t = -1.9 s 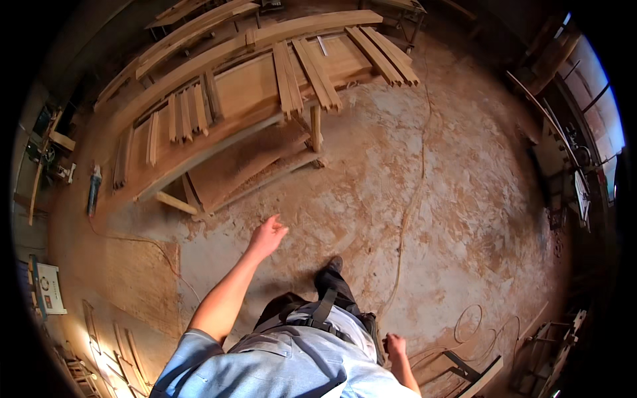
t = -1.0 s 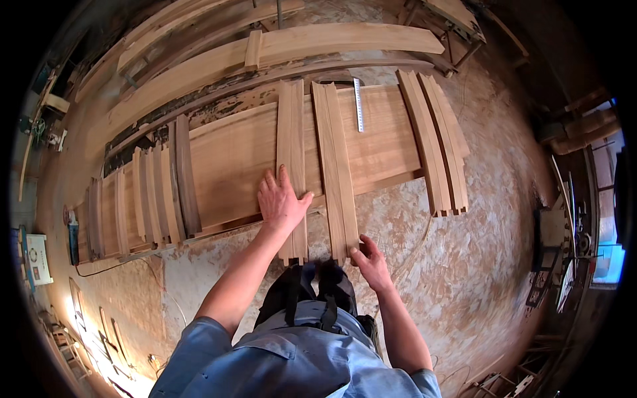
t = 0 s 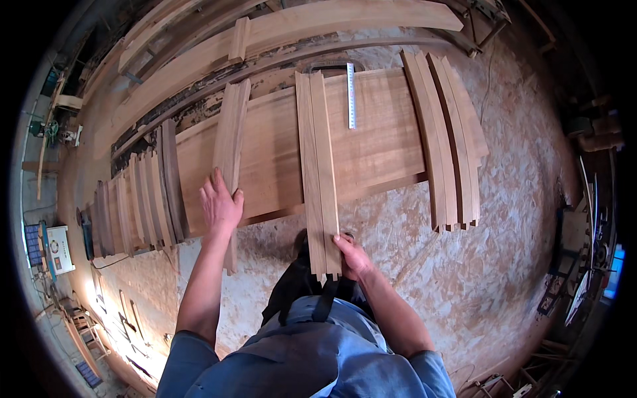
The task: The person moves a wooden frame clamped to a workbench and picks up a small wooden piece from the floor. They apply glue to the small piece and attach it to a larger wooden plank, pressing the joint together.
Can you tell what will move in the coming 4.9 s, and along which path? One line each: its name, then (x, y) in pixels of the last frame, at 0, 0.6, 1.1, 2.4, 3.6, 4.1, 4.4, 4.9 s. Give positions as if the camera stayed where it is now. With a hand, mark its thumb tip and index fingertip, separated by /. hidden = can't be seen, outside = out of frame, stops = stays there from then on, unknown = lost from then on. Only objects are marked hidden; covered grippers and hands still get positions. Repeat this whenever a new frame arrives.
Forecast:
wooden rail with mitred ends: (312, 171) (309, 172) (305, 174) (316, 174) (347, 189) (346, 180) (346, 178) (338, 183)
wooden rail with mitred ends: (326, 171) (324, 172) (320, 174) (335, 184) (361, 202) (362, 198) (363, 196) (355, 197)
left hand: (238, 193)/(217, 170) (319, 228)/(311, 216) (315, 233)/(305, 213) (271, 270)/(281, 244) (304, 276)/(297, 218) (299, 268)/(279, 220) (298, 267)/(274, 220) (307, 279)/(288, 228)
right hand: (334, 236)/(323, 234) (337, 236)/(326, 235) (325, 240)/(316, 237) (306, 216)/(302, 200) (311, 230)/(330, 206) (307, 239)/(309, 214) (308, 244)/(306, 216) (307, 245)/(315, 217)

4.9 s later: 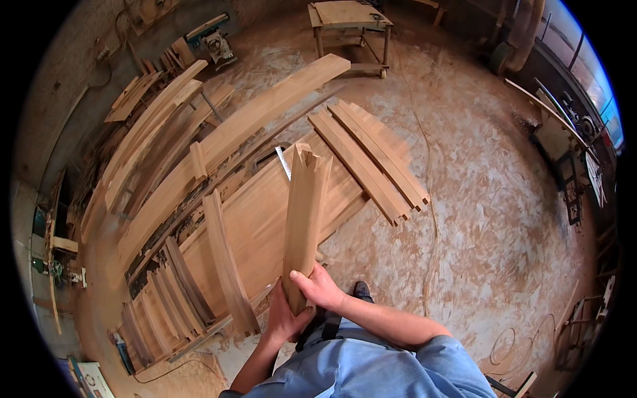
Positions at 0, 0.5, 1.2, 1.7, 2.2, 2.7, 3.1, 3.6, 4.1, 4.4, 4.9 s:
wooden rail with mitred ends: (297, 227) (296, 242) (285, 241) (275, 255) (246, 251) (255, 233) (263, 240) (247, 213) (262, 194) hidden hidden
wooden rail with mitred ends: (311, 230) (305, 244) (297, 243) (289, 256) (260, 251) (265, 235) (271, 241) (257, 215) (271, 199) hidden hidden
left hand: (313, 309)/(281, 277) (313, 316)/(289, 280) (317, 314)/(291, 286) (310, 305)/(278, 287) (286, 272)/(255, 263) (278, 267)/(251, 257) (266, 264)/(251, 248) (249, 249)/(236, 245) (329, 252)/(321, 239) (380, 261)/(375, 251) (419, 255)/(415, 248)
right hand: (290, 273)/(291, 255) (290, 273)/(293, 252) (297, 276)/(295, 268) (315, 267)/(313, 263) (383, 270)/(381, 271) (425, 300)/(423, 303) (428, 351)/(423, 356) (446, 346)/(440, 348) (452, 362)/(444, 364) (456, 354)/(449, 356) (461, 347)/(459, 343)

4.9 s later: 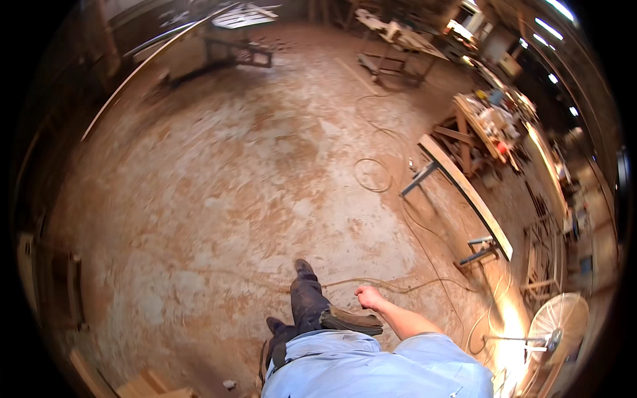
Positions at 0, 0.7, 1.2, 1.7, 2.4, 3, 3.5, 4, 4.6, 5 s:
left hand: (246, 350)/(239, 346) (270, 251)/(267, 253) (254, 175)/(254, 175) (321, 98)/(315, 101) (320, 79)/(314, 84) (318, 49)/(314, 51) (310, 39)/(308, 42) (297, 38)/(297, 41) (274, 58)/(270, 59) (271, 59)/(268, 60)
right hand: (360, 295)/(355, 294) (374, 211)/(374, 218) (391, 155)/(389, 158) (409, 156)/(408, 158) (358, 64)/(357, 66) (334, 48)/(331, 51) (328, 39)/(328, 41) (315, 36)/(314, 38) stops

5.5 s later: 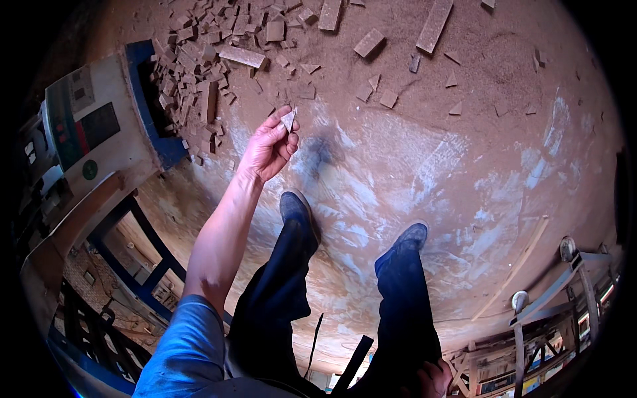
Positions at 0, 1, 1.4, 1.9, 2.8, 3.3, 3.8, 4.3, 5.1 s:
small triangular wood piece: (289, 120) hidden hidden outside hidden hidden hidden hidden hidden
small triangular wood piece: (307, 92) (306, 73) (315, 75) outside outside outside outside (264, 393) (252, 383)
left hand: (282, 125)/(287, 110) (309, 80)/(301, 70) (311, 85)/(313, 81) outside outside outside outside (301, 397)/(300, 394) (287, 384)/(289, 383)
right hand: (403, 386)/(422, 369) (400, 382)/(420, 366) (392, 383)/(412, 368) outside outside outside outside (264, 392)/(265, 389) (252, 383)/(252, 380)

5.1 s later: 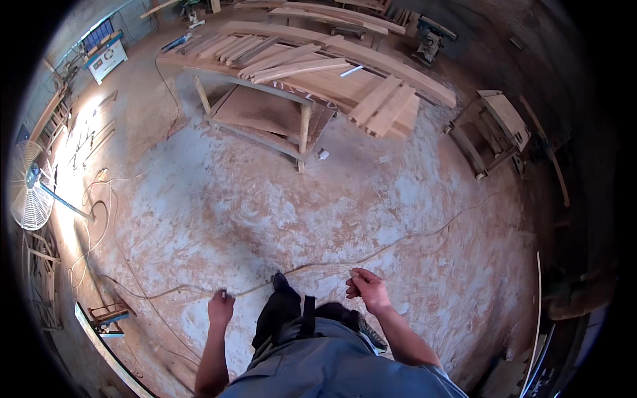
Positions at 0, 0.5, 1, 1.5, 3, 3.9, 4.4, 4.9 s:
wooden rail with mitred ends: (295, 66) (295, 66) (295, 66) (303, 67) (296, 64) (305, 58) stops
wooden rail with mitred ends: (298, 71) (298, 71) (298, 71) (305, 72) (299, 69) (321, 78) (318, 82) (313, 85)
small triangular wood piece: hidden (290, 124) (314, 100) (332, 84) stops
small triangular wood piece: (353, 274) (347, 155) (362, 118) (351, 110) (348, 112) (358, 84) stops
left hand: (235, 297)/(227, 290) (288, 134)/(289, 124) (326, 97)/(326, 93) (306, 84)/(305, 69) (305, 77)/(306, 69) (309, 81)/(316, 79) (309, 84)/(315, 83) (313, 90)/(314, 92)
right hand: (355, 276)/(352, 271) (345, 158)/(346, 154) (361, 118)/(363, 117) (351, 111)/(352, 111) (348, 113)/(349, 112) (361, 85)/(360, 85) stops

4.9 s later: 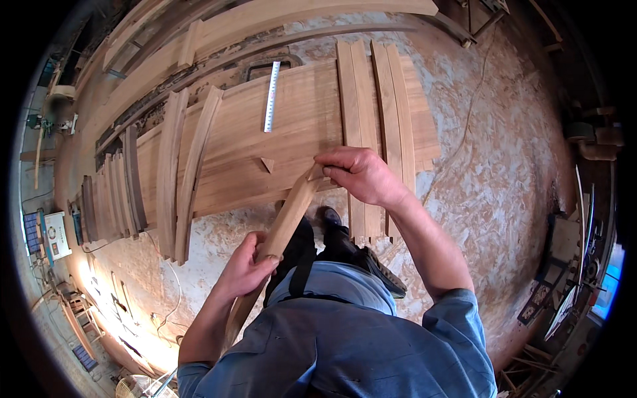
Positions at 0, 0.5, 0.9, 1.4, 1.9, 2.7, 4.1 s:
wooden rail with mitred ends: (269, 254) (275, 262) (275, 265) (272, 277) (274, 276) (272, 261) (243, 262)
small triangular wood piece: (317, 172) (318, 179) (319, 181) (316, 188) (315, 194) (293, 187) (248, 194)
left hand: (277, 257)/(273, 238) (299, 233)/(294, 224) (303, 225)/(296, 210) (308, 228)/(286, 193) (307, 217)/(291, 205) (278, 188)/(293, 200) (251, 205)/(260, 203)
right hand: (329, 171)/(319, 160) (332, 181)/(322, 168) (331, 184)/(321, 171) (327, 187)/(318, 178) (326, 191)/(317, 183) (303, 190)/(294, 182) (252, 188)/(249, 185)

